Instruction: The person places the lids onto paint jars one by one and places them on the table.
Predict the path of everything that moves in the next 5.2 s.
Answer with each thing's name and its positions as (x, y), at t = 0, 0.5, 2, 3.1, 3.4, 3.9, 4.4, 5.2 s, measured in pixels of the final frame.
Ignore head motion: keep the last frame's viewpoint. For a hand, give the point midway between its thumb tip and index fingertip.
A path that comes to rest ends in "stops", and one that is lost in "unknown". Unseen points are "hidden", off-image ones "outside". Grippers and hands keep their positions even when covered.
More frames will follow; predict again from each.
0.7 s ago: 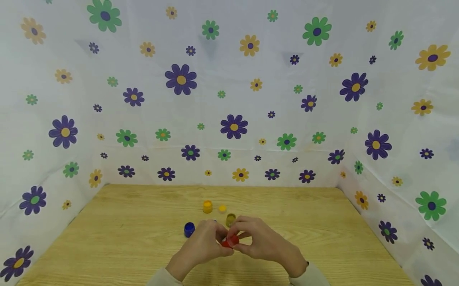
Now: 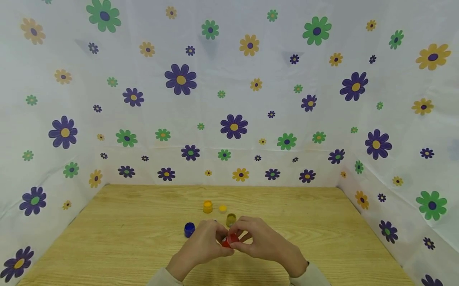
red paint jar: (227, 243) (226, 243) (226, 242) (226, 243) (226, 243) (227, 244) (223, 248) (225, 257)
red jar lid: (232, 239) (232, 239) (233, 240) (232, 239) (233, 239) (233, 241) (227, 245) (226, 253)
left hand: (228, 241) (227, 241) (227, 241) (227, 242) (227, 241) (227, 243) (221, 244) (221, 253)
right hand: (223, 235) (222, 236) (223, 236) (223, 236) (223, 236) (223, 238) (231, 226) (235, 225)

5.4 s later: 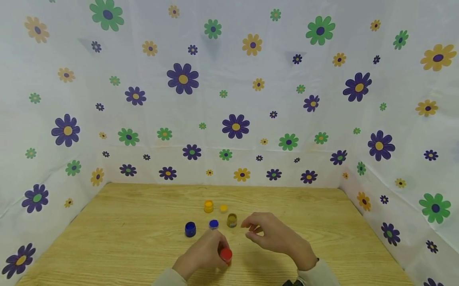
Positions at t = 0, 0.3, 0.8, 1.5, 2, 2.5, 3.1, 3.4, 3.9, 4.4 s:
blue paint jar: (190, 230) (190, 230) (190, 230) (190, 229) (190, 229) (194, 227) (210, 232) (222, 237) (223, 239) (224, 240)
blue jar lid: (214, 225) (214, 225) (214, 225) (214, 225) (212, 223) (210, 223) (224, 223) (229, 228) (228, 233) (228, 235)
left hand: (222, 253) (221, 252) (194, 220) (188, 225) (189, 226) (193, 227) (208, 231) (219, 235) (221, 237) (222, 239)
right hand: (236, 226) (236, 227) (235, 228) (211, 214) (205, 219) (203, 222) (215, 221) (219, 228) (218, 232) (217, 233)

